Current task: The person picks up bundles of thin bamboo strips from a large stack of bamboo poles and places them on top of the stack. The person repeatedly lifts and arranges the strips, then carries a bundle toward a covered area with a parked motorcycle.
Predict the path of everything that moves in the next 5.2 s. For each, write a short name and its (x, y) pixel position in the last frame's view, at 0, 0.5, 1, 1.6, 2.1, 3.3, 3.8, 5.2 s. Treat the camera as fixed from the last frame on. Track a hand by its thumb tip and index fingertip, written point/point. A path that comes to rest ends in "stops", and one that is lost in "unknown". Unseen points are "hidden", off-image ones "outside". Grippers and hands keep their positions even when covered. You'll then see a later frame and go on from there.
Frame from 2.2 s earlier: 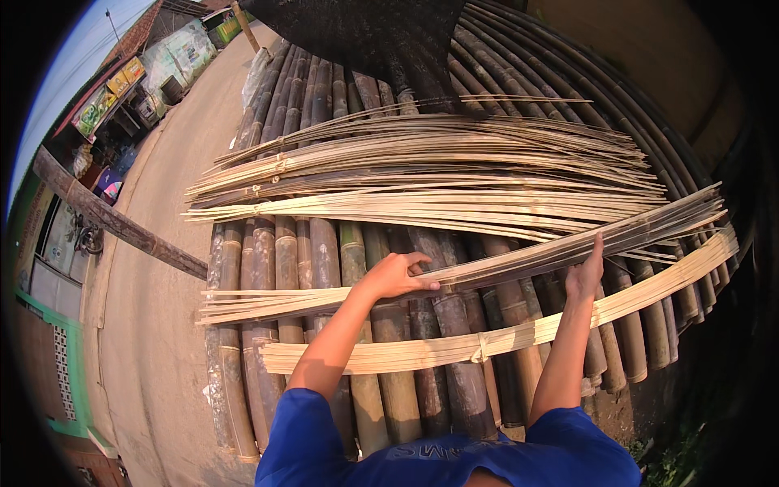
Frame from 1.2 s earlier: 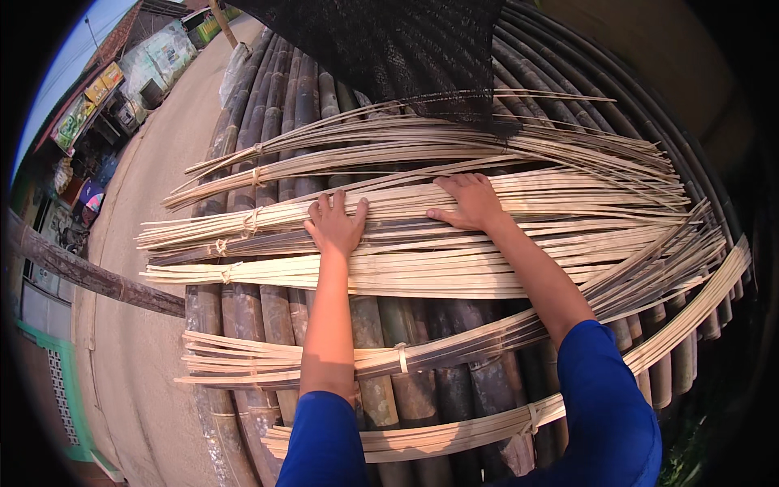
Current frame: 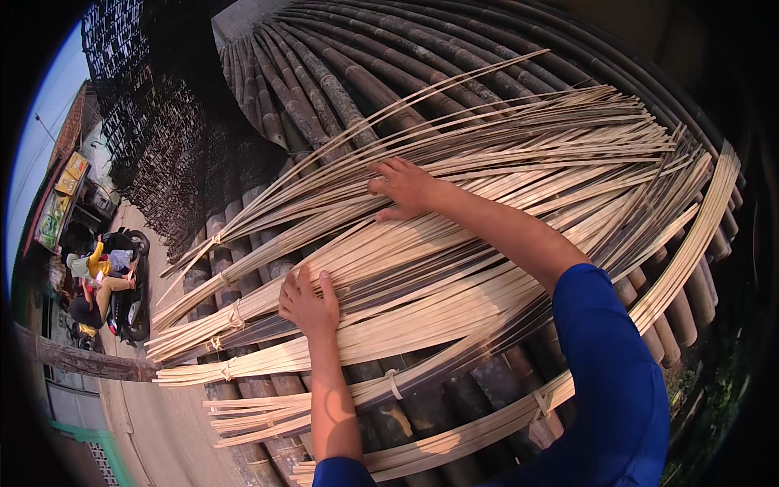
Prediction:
thin dark bamboo strip bundle: (359, 164) (401, 165) (364, 99) stops
slim pale bamboo strip bundle: (365, 201) (365, 201) (365, 201) (339, 150) (357, 143) stops
pale bamboo strip bundle: (396, 241) (396, 241) (396, 241) (396, 241) (382, 242) (391, 174) (388, 145) (414, 130)
dark and pale bamboo strip bundle: (402, 280) (402, 280) (402, 280) (402, 280) (402, 280) (419, 263) (415, 261) (412, 211)
left hand: (325, 276)/(304, 269) (317, 283)/(301, 273) (322, 281)/(302, 271) (325, 279)/(302, 268) (328, 276)/(305, 266) (334, 278)/(322, 283) (329, 278)/(322, 285) (280, 290)/(278, 264)
right hand: (381, 218)/(373, 182) (410, 182)/(415, 154) (363, 174)/(359, 156) (368, 148)/(371, 120) (374, 214)/(396, 208) (421, 221)/(406, 181) (426, 158)/(419, 129) (470, 276)/(465, 228)

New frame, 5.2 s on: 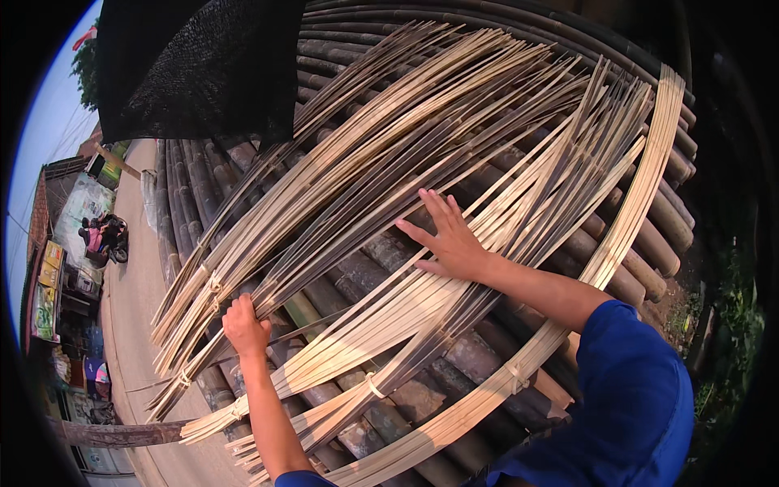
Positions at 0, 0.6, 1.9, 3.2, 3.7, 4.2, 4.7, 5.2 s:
dark and pale bamboo strip bundle: (359, 219) (372, 156) (325, 214) (375, 187) (375, 178) (332, 215) stops
dark-faced banded bamboo strip bundle: (438, 335) (438, 335) (438, 335) (438, 335) (438, 335) (441, 326) (454, 279) (373, 201)
left hand: (257, 321)/(249, 299) (214, 320)/(211, 299) (296, 264)/(273, 247) (326, 253)/(304, 226) (326, 243)/(298, 211) (361, 413)/(331, 388) (293, 430)/(255, 413) (216, 368)/(179, 343)
right hand: (417, 265)/(394, 224) (387, 172)/(371, 149) (402, 207)/(374, 170) (409, 190)/(394, 165) (422, 172)/(399, 145) (496, 310)/(462, 282) (482, 268)/(470, 243) (395, 216)/(367, 190)

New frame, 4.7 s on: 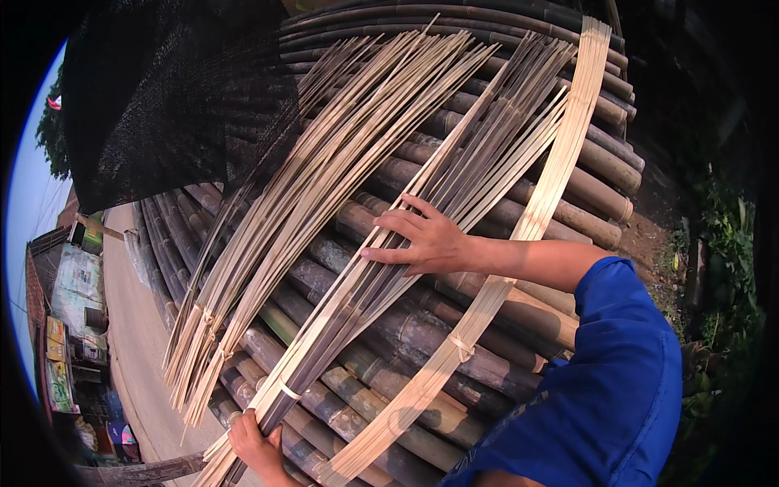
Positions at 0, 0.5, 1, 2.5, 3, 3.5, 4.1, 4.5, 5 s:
fanned pale bamboo strip bundle: (408, 268) (408, 268) (356, 296) (361, 258) (281, 344) stops
dark-faced banded bamboo strip bundle: (371, 274) (303, 228) (308, 265) stops
left hand: (284, 421)/(252, 412) (219, 385)/(187, 368) (339, 346)/(304, 317) (348, 316)/(312, 299) (400, 459)/(377, 464) outside outside outside outside
right hand: (399, 260)/(372, 243) (320, 235)/(298, 220) (395, 270)/(379, 246) (464, 241)/(459, 222) (466, 320)/(456, 309) (499, 415)/(482, 404) outside outside outside

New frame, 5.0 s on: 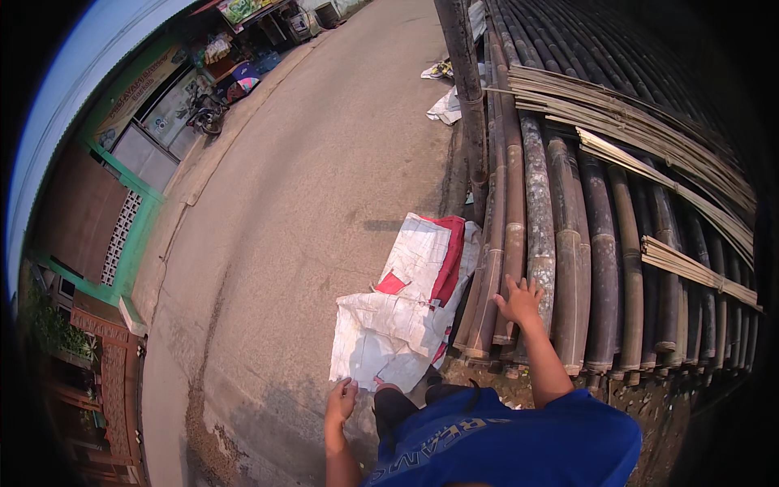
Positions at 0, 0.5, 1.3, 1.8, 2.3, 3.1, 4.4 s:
thin dark bamboo strip bundle: hidden hidden hidden (605, 89) (603, 68) (591, 69) (588, 66)
slim pale bamboo strip bundle: hidden hidden hidden (589, 65) (605, 78) (597, 69) (598, 80)
pale bamboo strip bundle: (736, 168) (736, 168) (736, 168) (736, 168) (736, 168) (736, 168) (619, 91)
left hand: (359, 381)/(353, 377) (337, 215)/(338, 222) (468, 67)/(471, 69) (547, 80)/(549, 82) (555, 68)/(553, 74) (540, 71)/(541, 77) (542, 66)/(547, 71)
right hand: (495, 299)/(511, 278) (499, 276)/(520, 273) (424, 91)/(434, 93) (514, 68)/(530, 81) (548, 84)/(548, 92) (541, 62)/(547, 74) (547, 69)/(555, 84)

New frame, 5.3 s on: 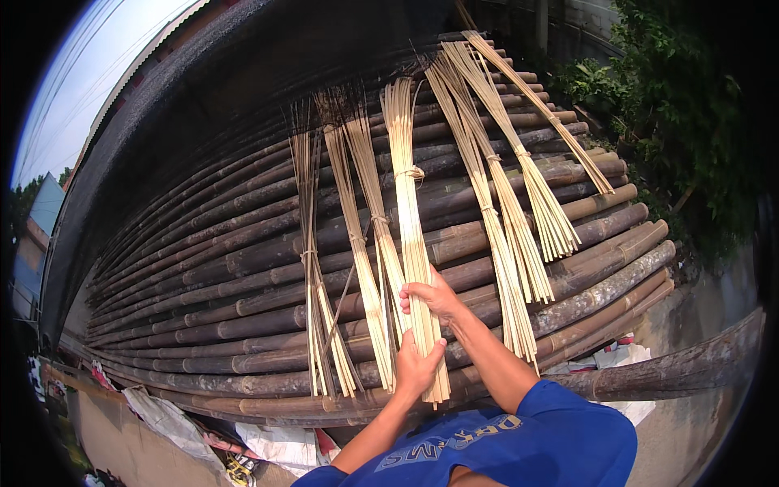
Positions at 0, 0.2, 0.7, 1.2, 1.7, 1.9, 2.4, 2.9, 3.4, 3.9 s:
thick pale bamboo strip bundle: (405, 173) (416, 193) (424, 222) stops
dark and pale bamboo strip bundle: (488, 211) (488, 211) (498, 214) (489, 199) (460, 182) (453, 198) (457, 195) (457, 195) (455, 196) (449, 197)
dark-faced banded bamboo strip bundle: (493, 158) (493, 158) (493, 158) (493, 158) (493, 158) (493, 158) (492, 163) (506, 180) (472, 173) (466, 168)
left hand: (444, 338)/(432, 327) (444, 333)/(430, 323) (454, 320)/(427, 306) (498, 261)/(493, 269) (474, 246)/(468, 256) (457, 259)/(436, 262) (504, 228)/(493, 237) (535, 265)/(527, 269) (488, 283)/(461, 267) (487, 320)/(465, 307)
right hand: (410, 284)/(412, 269) (414, 283)/(413, 277) (494, 304)/(511, 294) (481, 349)/(505, 336) (471, 324)/(487, 313) (487, 297)/(512, 278) (525, 309)/(531, 299) (518, 377)/(542, 342) (499, 309)/(516, 275) (504, 305)/(519, 276)

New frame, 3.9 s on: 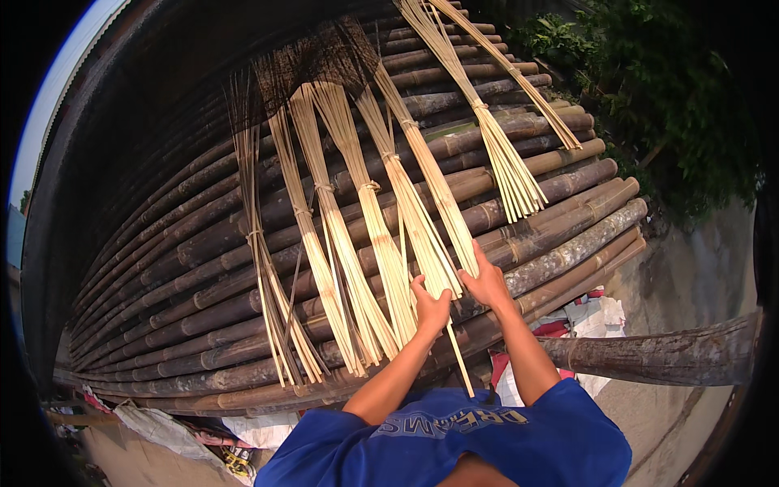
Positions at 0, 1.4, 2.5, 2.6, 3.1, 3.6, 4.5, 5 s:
thin dark bamboo strip bundle: (254, 234) (252, 232) (245, 242) (239, 236) stops
slim pale bamboo strip bundle: (302, 214) (302, 214) (302, 214) (302, 214) (311, 219) (307, 220) (270, 229) (270, 229)
pale bamboo strip bundle: (324, 187) (324, 187) (324, 187) (324, 187) (324, 187) (321, 189) (302, 198) (302, 198)
thick pale bamboo strip bundle: (366, 187) (366, 187) (366, 187) (366, 187) (366, 187) (366, 187) (368, 185) (339, 197)
dark and pale bamboo strip bundle: (391, 159) (365, 161) (365, 161) (365, 161) (365, 161) (365, 161) (377, 155) (370, 183)
left hand: (446, 290)/(421, 276) (273, 352)/(301, 341) (307, 375)/(263, 361) (298, 375)/(257, 359) (293, 345)/(263, 334) (343, 301)/(353, 305) (413, 300)/(401, 297) (372, 310)/(370, 314)
right hand: (462, 273)/(477, 240) (281, 306)/(287, 286) (261, 324)/(269, 327) (251, 319)/(259, 322) (336, 320)/(346, 294) (357, 310)/(375, 280) (407, 270)/(428, 258) (410, 317)/(425, 305)

